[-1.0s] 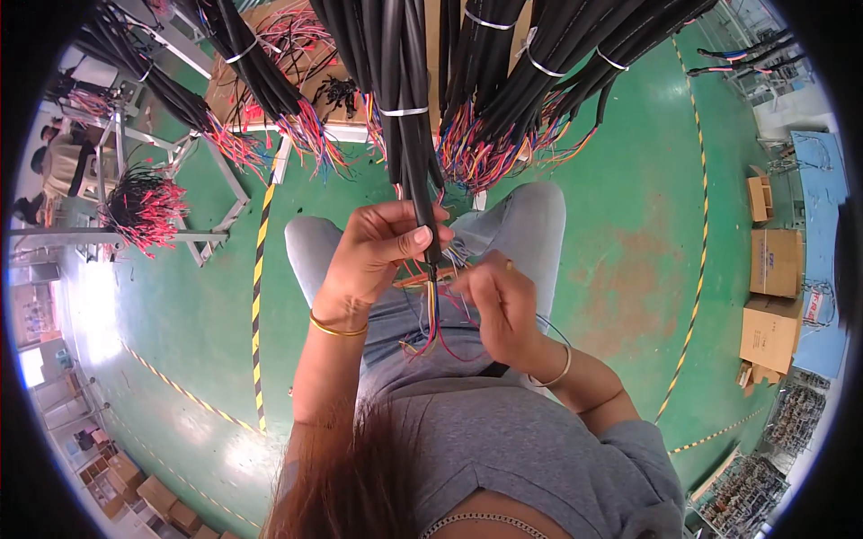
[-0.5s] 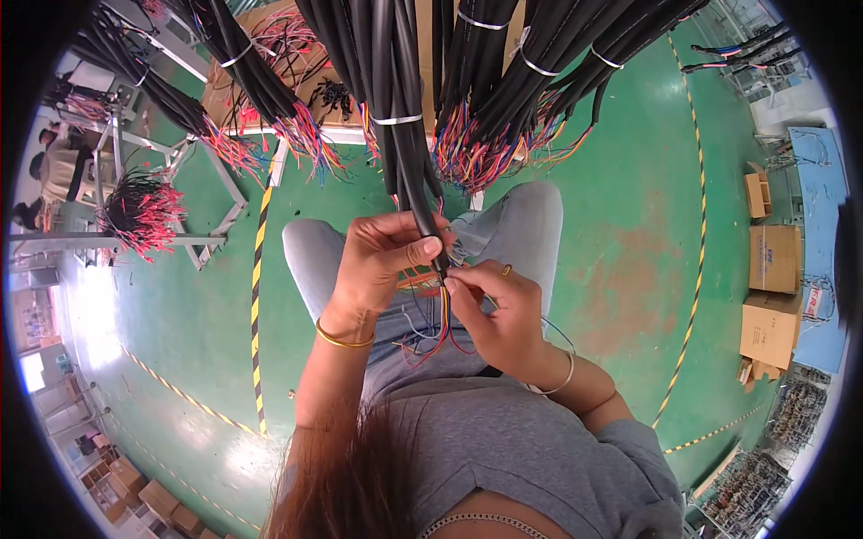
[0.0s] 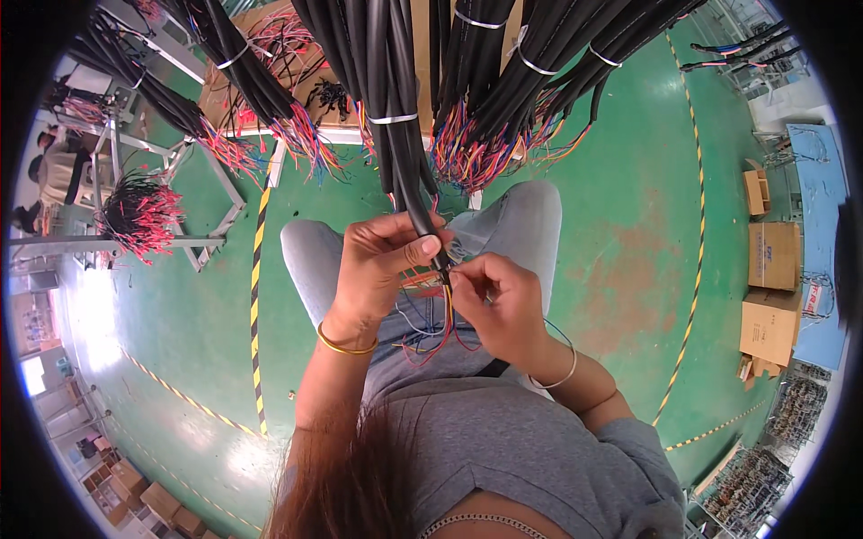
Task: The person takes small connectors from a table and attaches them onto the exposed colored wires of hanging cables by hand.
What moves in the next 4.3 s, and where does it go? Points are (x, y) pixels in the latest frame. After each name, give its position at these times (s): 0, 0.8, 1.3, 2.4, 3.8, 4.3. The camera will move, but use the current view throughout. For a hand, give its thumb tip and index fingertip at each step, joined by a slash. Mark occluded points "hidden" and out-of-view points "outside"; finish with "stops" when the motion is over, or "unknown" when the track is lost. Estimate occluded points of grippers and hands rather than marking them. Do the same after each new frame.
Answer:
left hand: (442, 244)/(443, 220) (422, 253)/(436, 225) (438, 259)/(442, 232) (406, 254)/(432, 235) (416, 296)/(418, 288) (416, 287)/(415, 284)
right hand: (463, 284)/(463, 284) (463, 296)/(452, 286) (456, 289)/(457, 298) (432, 338)/(429, 340) (430, 309)/(445, 309) (426, 309)/(437, 305)

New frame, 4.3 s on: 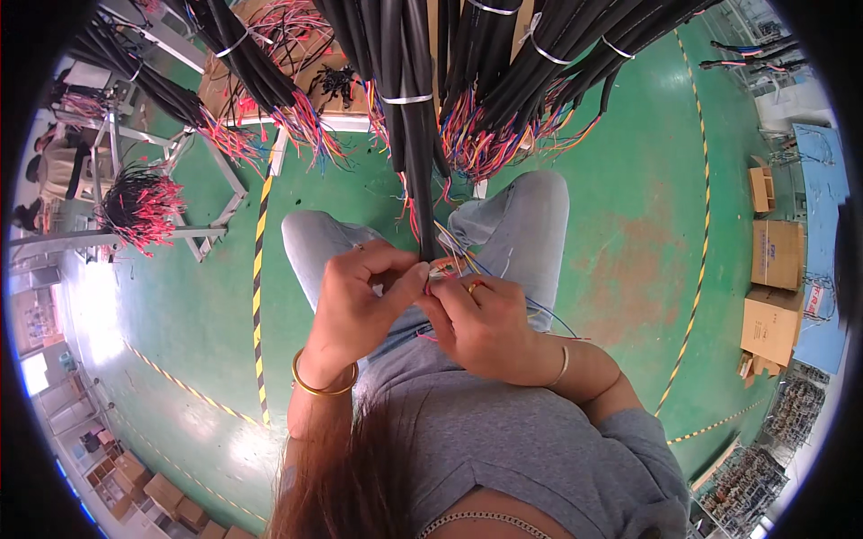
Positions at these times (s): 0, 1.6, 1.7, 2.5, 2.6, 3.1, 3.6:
black sleeved cable with colored wire ends: (425, 213) (430, 217) (430, 217) (455, 212) (453, 209) (454, 182) (491, 209)
left hand: (425, 278)/(424, 275) (422, 284)/(424, 271) (423, 284)/(424, 271) (459, 272)/(477, 273) (453, 264)/(478, 260) (474, 253)/(466, 254) (374, 232)/(374, 227)
right hand: (434, 300)/(446, 297) (441, 299)/(453, 297) (441, 300)/(452, 298) (487, 299)/(475, 325) (488, 299)/(475, 326) (485, 258)/(489, 254) (557, 275)/(550, 319)

